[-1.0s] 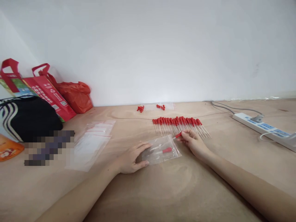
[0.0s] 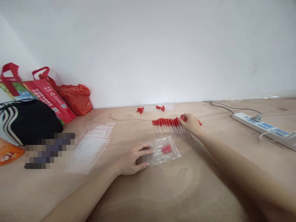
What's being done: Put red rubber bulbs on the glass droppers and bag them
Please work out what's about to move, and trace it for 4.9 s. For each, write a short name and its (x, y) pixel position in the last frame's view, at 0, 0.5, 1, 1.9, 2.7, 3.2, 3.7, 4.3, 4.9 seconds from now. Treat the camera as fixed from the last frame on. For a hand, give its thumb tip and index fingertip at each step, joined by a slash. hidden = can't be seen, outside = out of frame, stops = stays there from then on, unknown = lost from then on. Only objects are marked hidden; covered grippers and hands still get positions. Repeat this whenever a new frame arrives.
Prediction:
glass dropper with red bulb: (184, 126) (184, 124) (181, 134) (161, 148) (161, 149) (161, 149) hidden hidden hidden
glass dropper with red bulb: hidden hidden hidden hidden (183, 123) (181, 134) (164, 146) (160, 147) (160, 147)
right hand: (179, 120)/(179, 118) (182, 113)/(181, 115) (185, 126)/(187, 129) (168, 142)/(167, 146) (182, 115)/(181, 115) (185, 126)/(188, 128) (170, 141)/(172, 140) (183, 119)/(185, 118) (193, 112)/(194, 112)

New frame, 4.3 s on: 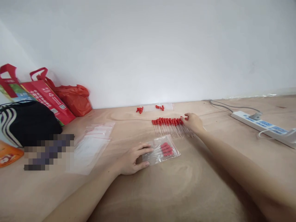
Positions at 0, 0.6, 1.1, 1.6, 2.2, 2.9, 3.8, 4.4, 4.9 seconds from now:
clear zip bag: (161, 151) (161, 152) (161, 151) (160, 151) (160, 151) (160, 152) (135, 139) (132, 133) (132, 133)
clear zip bag: hidden hidden hidden hidden hidden hidden hidden (90, 147) (96, 145)
glass dropper with red bulb: (189, 125) (189, 123) (180, 132) (161, 144) (158, 145) (157, 145) hidden hidden hidden
right hand: (182, 119)/(184, 117) (192, 112)/(193, 111) (186, 126)/(187, 126) (169, 141)/(170, 140) (169, 143)/(170, 146) (171, 145)/(177, 150) (168, 145)/(168, 141) (168, 147)/(167, 145) (169, 146)/(167, 144)

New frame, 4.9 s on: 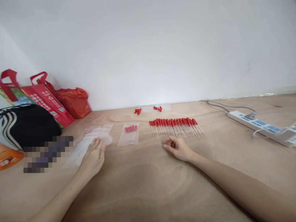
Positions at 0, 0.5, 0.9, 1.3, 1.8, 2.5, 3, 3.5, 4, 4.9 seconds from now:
clear zip bag: (94, 147) (156, 153) (156, 153) (155, 153) (160, 154) stops
glass dropper with red bulb: hidden hidden hidden hidden hidden (181, 127) (187, 125) (179, 137) (164, 151) (161, 155)
left hand: (106, 146)/(105, 141) (165, 162)/(165, 149) (165, 162)/(165, 149) (165, 160)/(162, 144) (150, 162)/(154, 150) (150, 163)/(154, 151) (148, 161)/(153, 152) (147, 167)/(153, 151) (148, 166)/(153, 150) (148, 167)/(144, 163)
right hand: (165, 147)/(164, 145) (175, 150)/(171, 149) (175, 149)/(172, 151) (175, 172)/(164, 158) (179, 167)/(169, 159) (176, 119)/(176, 120) (190, 114)/(191, 116) (185, 128)/(186, 131) (170, 150)/(172, 148) (175, 121)/(176, 122)

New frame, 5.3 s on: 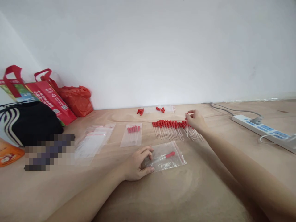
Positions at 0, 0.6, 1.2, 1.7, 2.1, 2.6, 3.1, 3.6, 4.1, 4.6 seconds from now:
glass dropper with red bulb: (188, 125) (183, 140) (166, 155) (166, 154) (166, 154) (166, 154) (166, 154) hidden hidden hidden
glass dropper with red bulb: hidden hidden hidden (181, 131) (180, 130) (187, 138) (174, 145) (167, 152) stops
left hand: (152, 170)/(151, 163) (152, 169)/(156, 157) (152, 169)/(156, 156) (152, 169)/(153, 162) (152, 169)/(153, 162) (152, 169)/(153, 163) (153, 168)/(153, 160) (153, 168)/(154, 160) (152, 169)/(151, 163) (152, 169)/(151, 163)
right hand: (186, 115)/(187, 114) (186, 135)/(189, 134) (175, 148)/(174, 152) (178, 124)/(177, 121) (176, 124)/(176, 125) (191, 129)/(194, 125) (178, 141)/(180, 141) (173, 147)/(178, 156) (179, 129)/(177, 129) (176, 119)/(176, 121)

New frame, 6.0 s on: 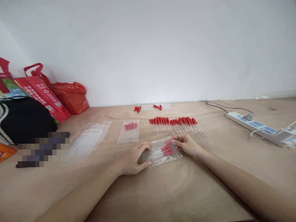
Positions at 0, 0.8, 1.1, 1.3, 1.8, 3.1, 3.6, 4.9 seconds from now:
clear zip bag: (161, 152) (161, 152) (161, 152) (161, 152) (161, 152) (161, 152) (161, 152) (150, 165)
glass dropper with red bulb: hidden hidden (171, 125) (173, 124) (181, 134) (179, 140) (163, 148) hidden
left hand: (149, 164)/(152, 153) (149, 164)/(154, 152) (149, 164)/(150, 155) (148, 164)/(150, 155) (150, 163)/(153, 152) (150, 164)/(154, 152) (150, 163)/(154, 151) (163, 149)/(158, 143)
right hand: (170, 141)/(171, 141) (173, 123)/(172, 123) (167, 120)/(166, 121) (172, 115)/(172, 117) (190, 125)/(190, 125) (184, 133)/(187, 133) (171, 148)/(170, 149) (170, 147)/(169, 137)

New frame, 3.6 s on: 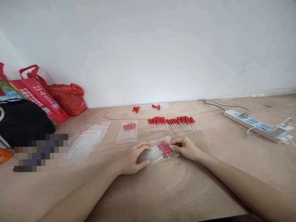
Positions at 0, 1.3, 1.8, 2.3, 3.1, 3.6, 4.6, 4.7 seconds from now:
clear zip bag: (159, 151) (148, 165) (116, 133) stops
clear zip bag: hidden hidden hidden hidden (152, 148) (160, 150) (162, 150) (162, 151)
left hand: (148, 163)/(153, 151) (162, 148)/(157, 142) (121, 124)/(115, 121) unknown
right hand: (169, 147)/(169, 148) (168, 146)/(167, 137) (169, 145)/(168, 139) (170, 145)/(168, 140) (172, 142)/(169, 141) (174, 144)/(176, 150) (173, 138)/(173, 140) (171, 127)/(171, 128)

